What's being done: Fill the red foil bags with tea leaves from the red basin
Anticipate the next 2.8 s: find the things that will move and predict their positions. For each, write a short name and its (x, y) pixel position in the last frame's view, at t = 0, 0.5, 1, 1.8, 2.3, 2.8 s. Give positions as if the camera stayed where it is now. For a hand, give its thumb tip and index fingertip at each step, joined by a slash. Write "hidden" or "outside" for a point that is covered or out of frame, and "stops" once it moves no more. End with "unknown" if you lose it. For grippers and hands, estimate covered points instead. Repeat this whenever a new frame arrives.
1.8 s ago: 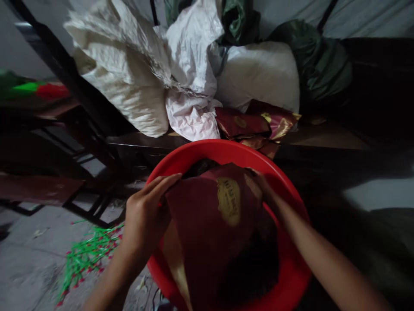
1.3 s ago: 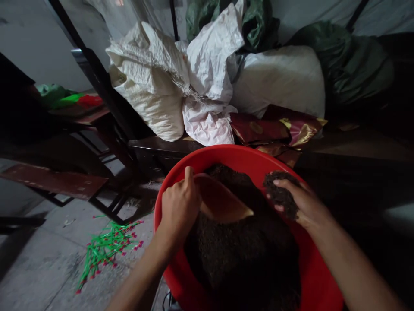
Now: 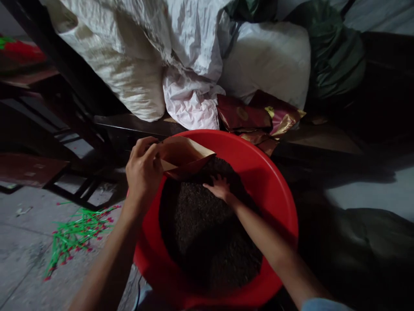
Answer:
red foil bag: (184, 158) (192, 164) (191, 156) (187, 154) (197, 164) (185, 161)
left hand: (156, 157)/(165, 152) (175, 169)/(182, 145) (176, 159)/(185, 134) (172, 161)/(175, 134) (178, 172)/(195, 143) (162, 169)/(176, 144)
right hand: (204, 185)/(210, 178) (209, 221)/(208, 201) (210, 143)/(206, 132) (196, 226)/(193, 212) (198, 161)/(194, 145) (208, 168)/(207, 165)

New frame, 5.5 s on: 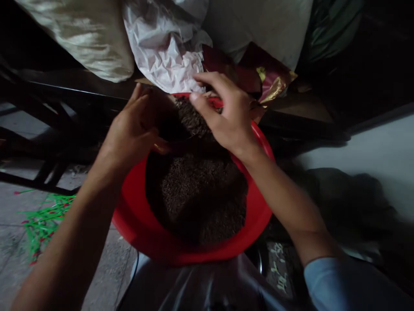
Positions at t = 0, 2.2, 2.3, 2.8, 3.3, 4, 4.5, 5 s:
red foil bag: (169, 121) (171, 121) (171, 121) (173, 123) (174, 121) (177, 124) (181, 126) (176, 124)
left hand: (153, 135)/(163, 96) (151, 129)/(155, 87) (151, 130)/(157, 87) (156, 131)/(160, 90) (153, 132)/(157, 89) (162, 132)/(164, 90) (176, 130)/(179, 90) (165, 130)/(166, 93)

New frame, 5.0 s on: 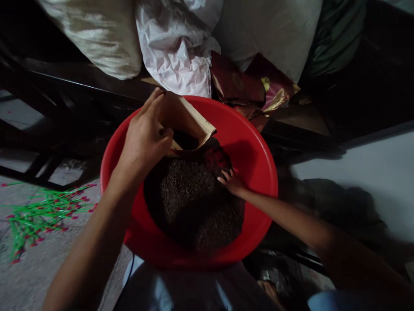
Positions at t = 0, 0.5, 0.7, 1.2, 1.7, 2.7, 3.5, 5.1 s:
red foil bag: (184, 127) (183, 127) (188, 126) (194, 122) (191, 125) (196, 127) (194, 130) (170, 135)
left hand: (173, 132)/(177, 95) (173, 131)/(169, 93) (170, 135)/(182, 100) (175, 125)/(189, 92) (171, 128)/(182, 94) (176, 126)/(188, 97) (176, 130)/(188, 100) (158, 125)/(161, 126)
right hand: (215, 178)/(219, 172) (204, 189)/(201, 182) (217, 155)/(214, 146) (218, 156)/(207, 146) (167, 229)/(160, 213) (223, 157)/(219, 153) (196, 208)/(192, 194) (175, 110)/(163, 73)

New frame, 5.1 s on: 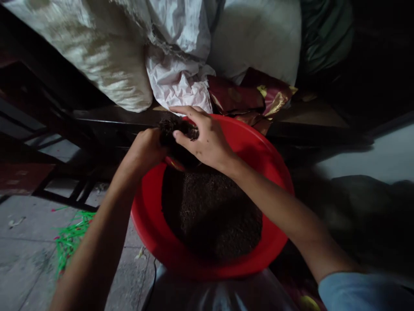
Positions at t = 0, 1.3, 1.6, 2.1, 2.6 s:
red foil bag: (180, 151) (217, 164) (217, 163) (218, 172) (213, 174)
left hand: (170, 145)/(172, 145) (196, 156)/(197, 159) (201, 152)/(201, 155) (200, 156)/(196, 156) (197, 158)/(200, 158)
right hand: (181, 132)/(170, 108) (232, 158)/(229, 154) (233, 156)/(234, 159) (229, 161)/(232, 164) (217, 161)/(218, 163)

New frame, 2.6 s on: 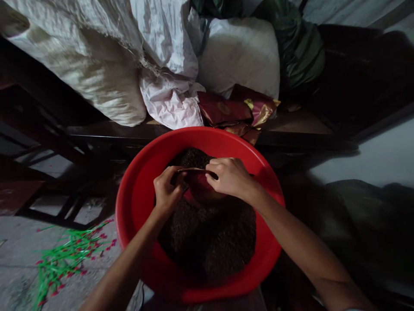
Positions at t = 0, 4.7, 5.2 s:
red foil bag: (224, 110) (147, 205) (191, 214)
left hand: (183, 171)/(186, 171) (112, 163)/(127, 175) (155, 200)/(175, 184)
right hand: (203, 172)/(205, 174) (172, 223)/(182, 189) (215, 192)/(211, 172)

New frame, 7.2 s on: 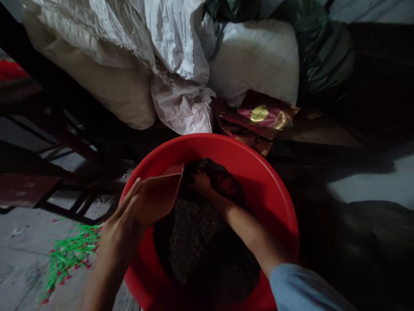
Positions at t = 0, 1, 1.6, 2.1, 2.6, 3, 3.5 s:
red foil bag: (158, 197) (186, 182) (180, 180) (185, 186) (182, 182) stops
left hand: (134, 214)/(148, 183) (169, 200)/(179, 172) (162, 201)/(174, 171) (174, 201)/(178, 171) (163, 201)/(170, 171) (166, 201)/(176, 173) (160, 197)/(169, 168)
right hand: (187, 185)/(189, 175) (221, 187)/(219, 184) (207, 227)/(201, 211) (218, 164)/(217, 153) (189, 208)/(190, 197) (200, 215)/(198, 202) (217, 160)/(215, 161)

